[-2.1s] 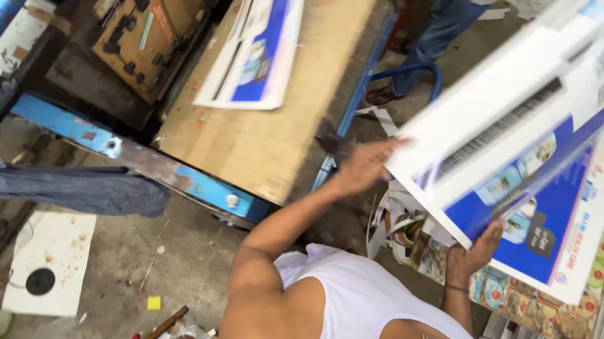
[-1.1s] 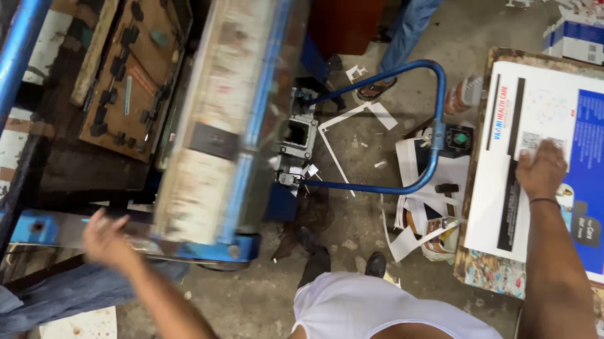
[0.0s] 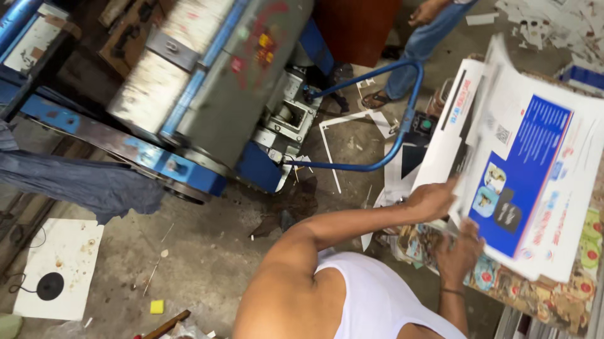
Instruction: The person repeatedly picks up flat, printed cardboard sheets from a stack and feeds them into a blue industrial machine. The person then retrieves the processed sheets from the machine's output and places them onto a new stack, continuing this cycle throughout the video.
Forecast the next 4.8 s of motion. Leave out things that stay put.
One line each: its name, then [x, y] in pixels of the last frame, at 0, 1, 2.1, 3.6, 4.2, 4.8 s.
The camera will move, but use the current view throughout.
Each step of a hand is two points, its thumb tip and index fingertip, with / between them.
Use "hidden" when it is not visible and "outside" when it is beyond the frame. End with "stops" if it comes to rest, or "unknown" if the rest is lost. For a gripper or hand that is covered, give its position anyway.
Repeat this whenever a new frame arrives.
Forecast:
printed cardboard sheet: [519, 160] [279, 50] hidden hidden hidden hidden
printed cardboard sheet: [458, 118] [458, 118] [515, 155] [237, 18] hidden hidden
left hand: [455, 200]/[459, 169] [181, 70]/[180, 68] [412, 192]/[410, 169] [158, 66]/[159, 62] [229, 115]/[233, 106] [447, 211]/[442, 178]
right hand: [445, 235]/[465, 219] [328, 95]/[327, 88] [525, 222]/[556, 224] [391, 83]/[394, 80] [443, 168]/[456, 155] [439, 234]/[461, 216]

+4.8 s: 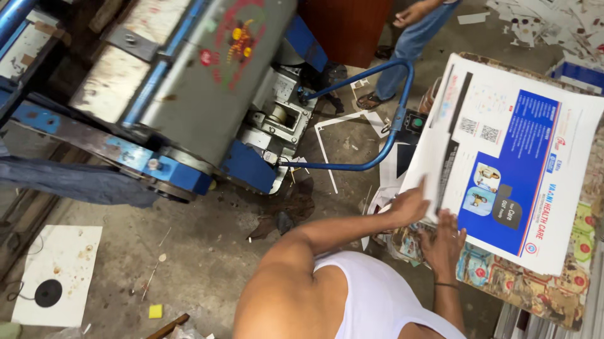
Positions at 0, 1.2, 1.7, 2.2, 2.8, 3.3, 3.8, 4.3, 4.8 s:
printed cardboard sheet: [505, 160] [244, 27] hidden hidden [187, 43] hidden hidden hidden hidden
printed cardboard sheet: hidden [496, 163] [496, 163] [500, 156] [462, 136] [274, 39] [220, 33] stops
left hand: [431, 206]/[425, 173] [160, 65]/[158, 61] [129, 106]/[127, 98] [412, 187]/[403, 166] [374, 136]/[387, 115] [207, 82]/[208, 77] [131, 75]/[131, 75] [239, 122]/[244, 117] [431, 204]/[421, 176]
right hand: [425, 231]/[446, 212] [299, 91]/[299, 85] [329, 192]/[321, 181] [481, 206]/[509, 198] [421, 199]/[451, 194] [300, 105]/[290, 87] [425, 109]/[433, 102] [453, 174]/[461, 164] [437, 229]/[462, 212]

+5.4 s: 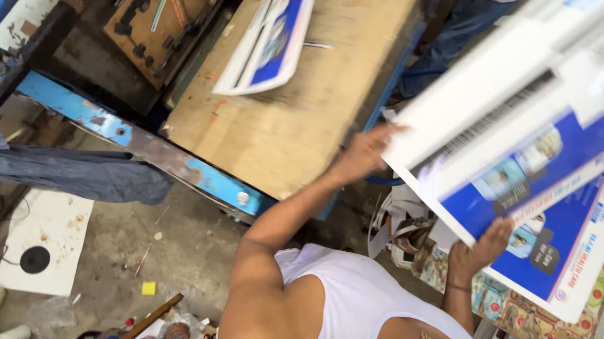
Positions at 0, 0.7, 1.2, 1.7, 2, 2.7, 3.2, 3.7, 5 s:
printed cardboard sheet: [514, 132] [293, 43] hidden hidden hidden hidden hidden hidden hidden
printed cardboard sheet: [557, 250] [557, 250] [557, 250] [599, 247] [596, 235] [422, 75] [283, 26] hidden [324, 20]
printed cardboard sheet: hidden hidden hidden hidden hidden [533, 203] [533, 203] [533, 203] [487, 96]
left hand: [389, 143]/[402, 130] [196, 66]/[196, 64] [222, 143]/[224, 131] [463, 245]/[455, 217] [479, 237]/[465, 204] [316, 95]/[322, 85] [202, 62]/[196, 61] [215, 135]/[219, 127] [367, 108]/[374, 94]
right hand: [471, 226]/[496, 216] [402, 150]/[401, 148] [373, 241]/[374, 237] [531, 280]/[577, 281] [471, 267]/[494, 252] [429, 168]/[429, 155] [383, 120]/[383, 117] [375, 232]/[382, 234] [473, 193]/[484, 177]

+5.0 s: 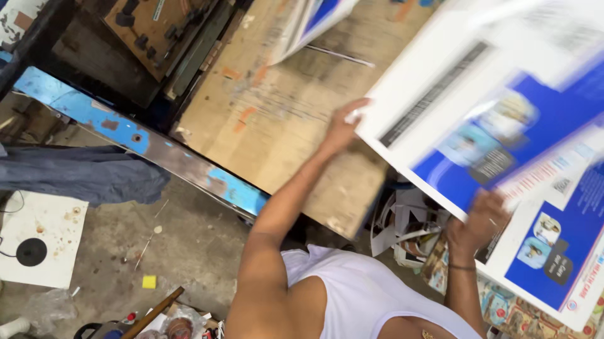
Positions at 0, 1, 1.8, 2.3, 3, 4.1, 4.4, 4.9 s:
printed cardboard sheet: [486, 104] hidden hidden [303, 67] hidden hidden hidden hidden
printed cardboard sheet: [557, 245] [557, 245] outside [570, 195] [372, 30] [547, 218] [558, 223] [403, 57]
left hand: [359, 117]/[367, 103] [117, 139]/[114, 132] [486, 255]/[480, 224] [451, 182]/[474, 169] [262, 117]/[267, 105] [411, 208]/[421, 202] [485, 236]/[512, 236] [292, 92]/[296, 79]
right hand: [472, 207]/[483, 190] [362, 219]/[360, 212] [476, 283]/[503, 267] [504, 254]/[539, 253] [428, 130]/[419, 119] [496, 306]/[514, 294] [468, 279]/[492, 265] [415, 164]/[410, 141]

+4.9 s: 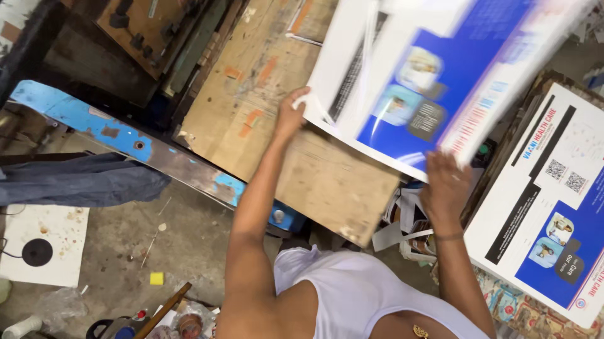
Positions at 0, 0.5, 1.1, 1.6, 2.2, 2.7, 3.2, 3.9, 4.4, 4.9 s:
printed cardboard sheet: [429, 71] [311, 32] hidden hidden [332, 101] hidden hidden hidden hidden hidden
printed cardboard sheet: [547, 207] [547, 207] [547, 207] outside outside [360, 47] [261, 17] hidden hidden hidden
printed cardboard sheet: hidden hidden hidden hidden [543, 179] [543, 179] [543, 179] [584, 219] outside [478, 86]
left hand: [306, 102]/[311, 88] [215, 79]/[210, 79] [234, 168]/[235, 154] [489, 253]/[474, 222] [537, 248]/[576, 232] [262, 89]/[265, 81] [169, 63]/[167, 60] [434, 221]/[441, 204] [577, 286]/outside [347, 116]/[351, 102]
right hand: [436, 180]/[432, 155] [410, 162]/[412, 155] [484, 216]/[502, 202] [558, 306]/outside [539, 299]/[572, 295] [389, 142]/[379, 120] [415, 173]/[418, 170] [572, 273]/[593, 268] [534, 302]/[562, 293] [459, 196]/[460, 173]

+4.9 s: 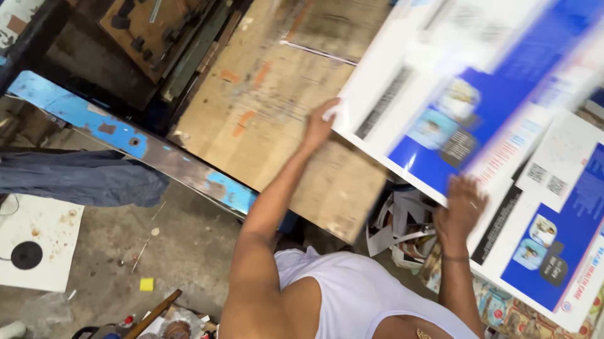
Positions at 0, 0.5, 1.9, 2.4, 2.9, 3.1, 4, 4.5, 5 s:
printed cardboard sheet: [467, 85] [307, 37] hidden [336, 19] hidden hidden hidden hidden hidden
printed cardboard sheet: [547, 226] [547, 226] [565, 218] [495, 108] [326, 41] [292, 25] hidden hidden hidden
printed cardboard sheet: hidden hidden [555, 224] [555, 224] [555, 224] [555, 224] [555, 215] [572, 212] [389, 60]
left hand: [335, 115]/[339, 101] [211, 77]/[209, 75] [533, 278]/[551, 253] [365, 123]/[373, 109] [229, 83]/[229, 78] [202, 78]/[200, 73] [473, 245]/[464, 217] [543, 267]/[573, 241] [283, 91]/[285, 82]
right hand: [448, 199]/[450, 175] [385, 157]/[386, 152] [507, 303]/[537, 294] [472, 215]/[480, 189] [389, 142]/[390, 129] [427, 175]/[427, 173] [551, 288]/[586, 287] [521, 296]/[551, 289] [403, 158]/[396, 133]

